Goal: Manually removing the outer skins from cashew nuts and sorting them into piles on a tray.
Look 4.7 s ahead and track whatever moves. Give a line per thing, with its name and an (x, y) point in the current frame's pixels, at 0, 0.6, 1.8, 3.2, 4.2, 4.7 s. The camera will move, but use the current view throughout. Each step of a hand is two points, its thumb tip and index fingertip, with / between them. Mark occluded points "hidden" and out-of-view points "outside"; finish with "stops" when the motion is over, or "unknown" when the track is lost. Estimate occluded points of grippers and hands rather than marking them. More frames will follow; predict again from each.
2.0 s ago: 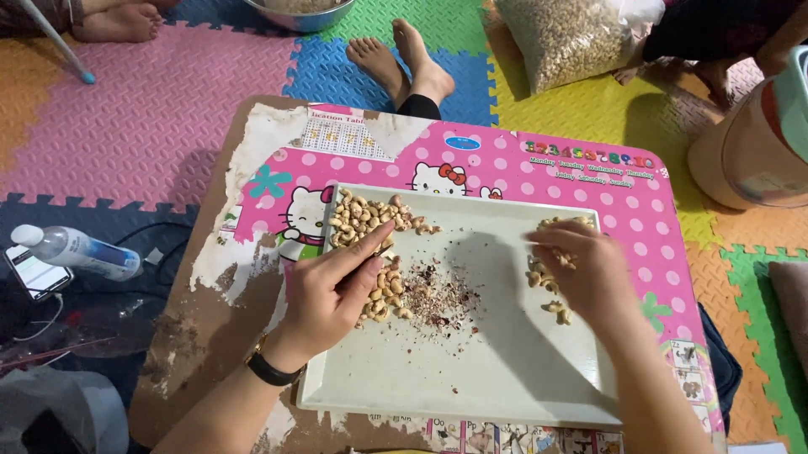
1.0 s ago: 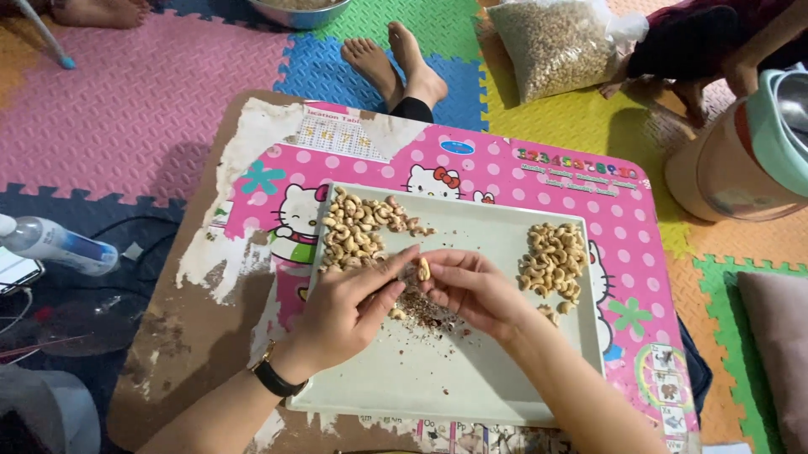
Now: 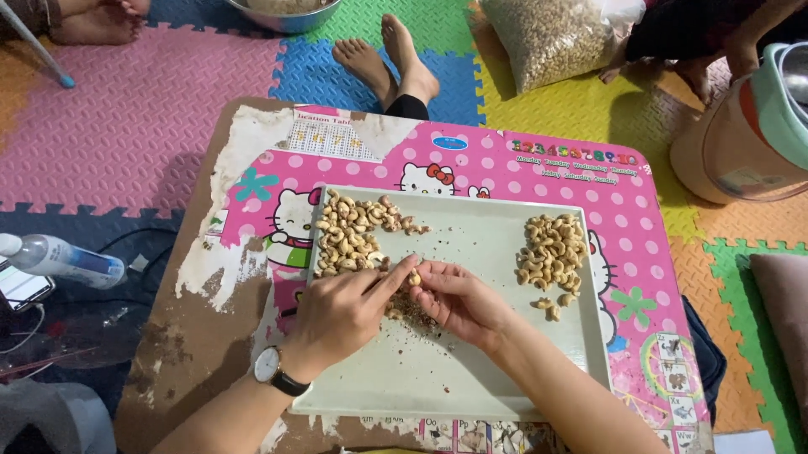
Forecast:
small dark-handled peeling knife: hidden hidden (383, 289) hidden (363, 309) (360, 326)
left hand: (389, 283)/(416, 255) (386, 289)/(417, 252) (395, 294)/(405, 252) (387, 291)/(413, 251) (414, 313)/(403, 306) (413, 337)/(401, 333)
right hand: (428, 272)/(419, 276) (423, 279)/(419, 276) (430, 289)/(422, 263) (430, 279)/(416, 256) (446, 237)/(433, 223) (373, 224)/(364, 212)

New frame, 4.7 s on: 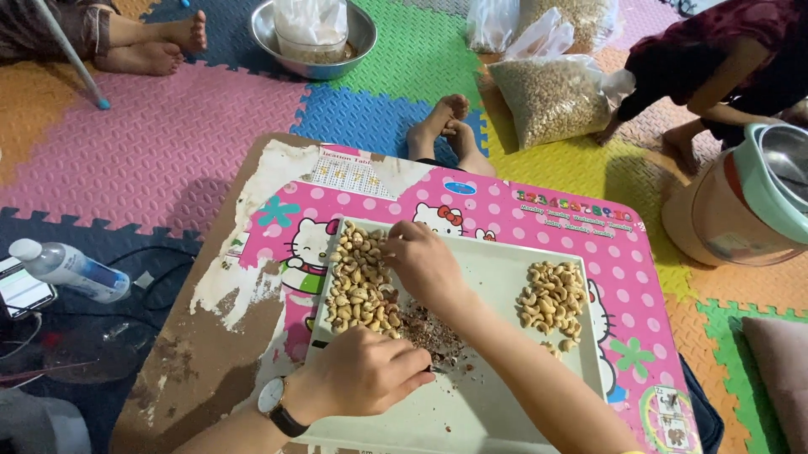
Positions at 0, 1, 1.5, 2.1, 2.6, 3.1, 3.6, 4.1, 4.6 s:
small dark-handled peeling knife: (376, 357) (395, 341) hidden hidden (405, 327) stops
left hand: (426, 370)/(415, 366) (412, 334)/(444, 295) (406, 331)/(439, 292) (395, 322)/(431, 288) (408, 324)/(436, 289) (406, 326)/(437, 288) (394, 318)/(430, 289) (410, 324)/(439, 292) (407, 325)/(437, 285)
right hand: (386, 260)/(378, 248) (441, 317)/(431, 312) (439, 318)/(431, 312) (436, 317)/(426, 312) (436, 321)/(427, 307) (432, 323)/(427, 309) (433, 321)/(427, 312) (435, 321)/(426, 307) (441, 312)/(426, 303)

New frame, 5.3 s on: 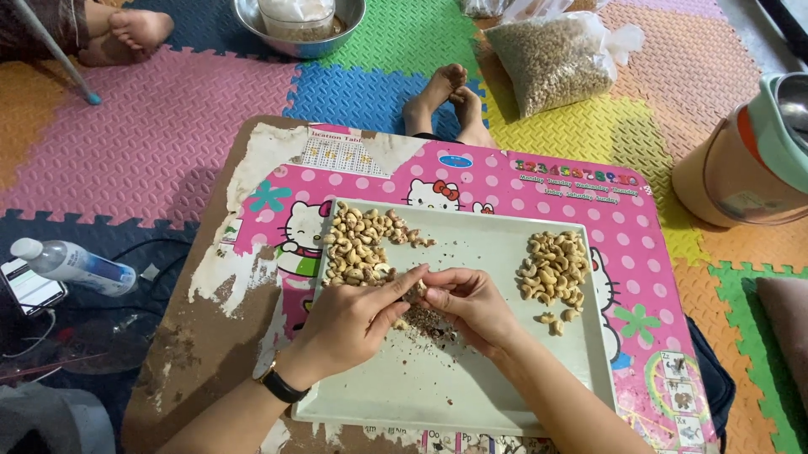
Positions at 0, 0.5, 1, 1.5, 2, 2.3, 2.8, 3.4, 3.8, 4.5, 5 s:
small dark-handled peeling knife: (389, 305) hidden hidden hidden hidden hidden (385, 291) (378, 295) (368, 320) (356, 307) (372, 313)
cashew nut: hidden hidden hidden hidden hidden hidden hidden hidden hidden (412, 261) (424, 293)
left hand: (397, 306)/(424, 264) (398, 301)/(424, 260) (385, 298)/(423, 262) (397, 297)/(423, 260) (397, 303)/(425, 262) (385, 297)/(425, 260) (393, 290)/(409, 249) (395, 292)/(401, 272) (418, 330)/(409, 324) (380, 299)/(395, 262) (394, 309)/(419, 275)
right hand: (433, 294)/(427, 281) (431, 298)/(428, 285) (431, 296)/(427, 287) (432, 296)/(423, 278) (430, 302)/(424, 284) (431, 298)/(423, 285) (419, 314)/(413, 288) (546, 268)/(547, 251) (466, 256)/(459, 236) (422, 265)/(410, 252) (433, 301)/(422, 283)

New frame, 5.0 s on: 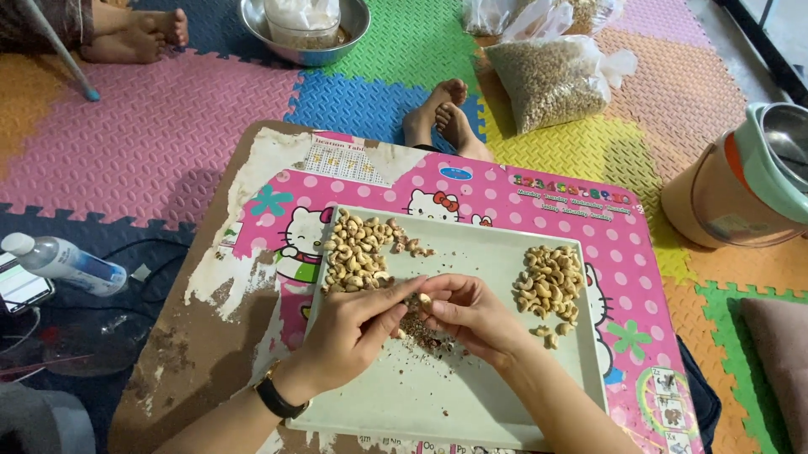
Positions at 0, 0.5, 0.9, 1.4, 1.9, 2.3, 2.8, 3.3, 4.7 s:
small dark-handled peeling knife: (377, 318) (388, 323) (385, 321) (382, 319) (380, 310) (384, 316) (389, 323) (367, 326) (372, 337)
left hand: (399, 314)/(425, 281) (406, 316)/(433, 284) (389, 310)/(429, 285) (395, 312)/(425, 277) (401, 307)/(400, 291) (409, 314)/(406, 307) (404, 319)/(396, 328) (409, 331)/(408, 330) (415, 348)/(415, 341)
right hand: (433, 308)/(423, 289) (431, 318)/(426, 297) (433, 310)/(426, 299) (432, 311)/(422, 292) (425, 308)/(436, 282) (506, 269)/(508, 250) (562, 270)/(548, 252) (445, 279)/(416, 260) (373, 213)/(370, 206)

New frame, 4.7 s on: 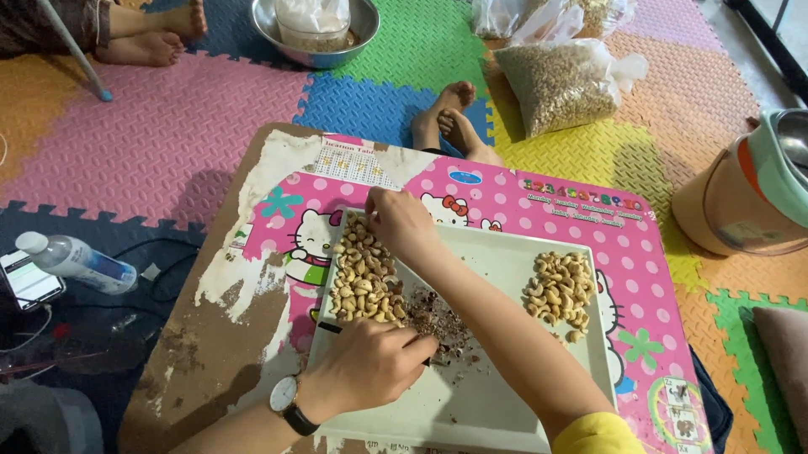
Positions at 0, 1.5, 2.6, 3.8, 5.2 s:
small dark-handled peeling knife: (375, 344) hidden (396, 333) hidden (391, 333)
left hand: (417, 356)/(418, 349) (398, 321)/(438, 295) (413, 326)/(443, 297) (408, 328)/(443, 299) (416, 331)/(444, 304)
right hand: (378, 219)/(375, 212) (446, 316)/(436, 309) stops

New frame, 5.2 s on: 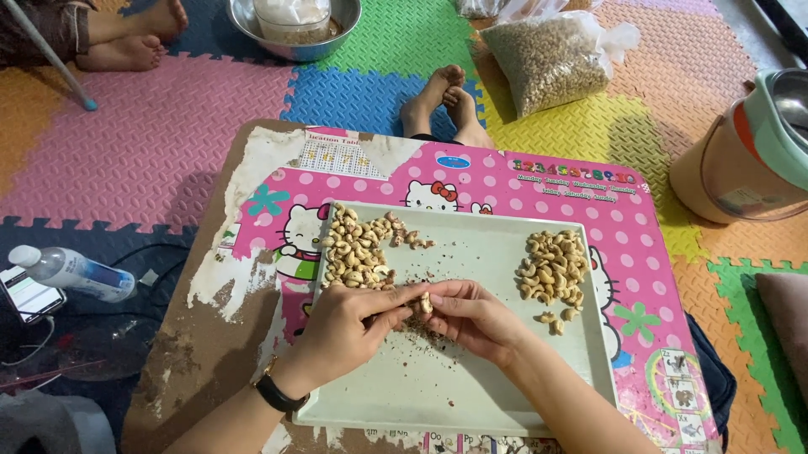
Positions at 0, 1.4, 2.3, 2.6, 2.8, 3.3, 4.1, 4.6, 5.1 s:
small dark-handled peeling knife: (375, 318) (375, 316) (386, 296) (383, 298) (385, 301) (389, 310) (383, 296) (386, 302) (388, 309)
left hand: (401, 315)/(426, 286) (400, 312)/(430, 288) (396, 305)/(425, 270) (385, 302)/(425, 274) (398, 298)/(419, 266) (401, 303)/(424, 268) (384, 298)/(419, 264) (389, 306)/(423, 270) (395, 305)/(424, 270)
right hand: (436, 299)/(421, 293) (436, 301)/(425, 296) (436, 296)/(425, 289) (435, 297)/(425, 290) (435, 298)/(422, 285) (432, 304)/(426, 277) (431, 303)/(428, 280) stops

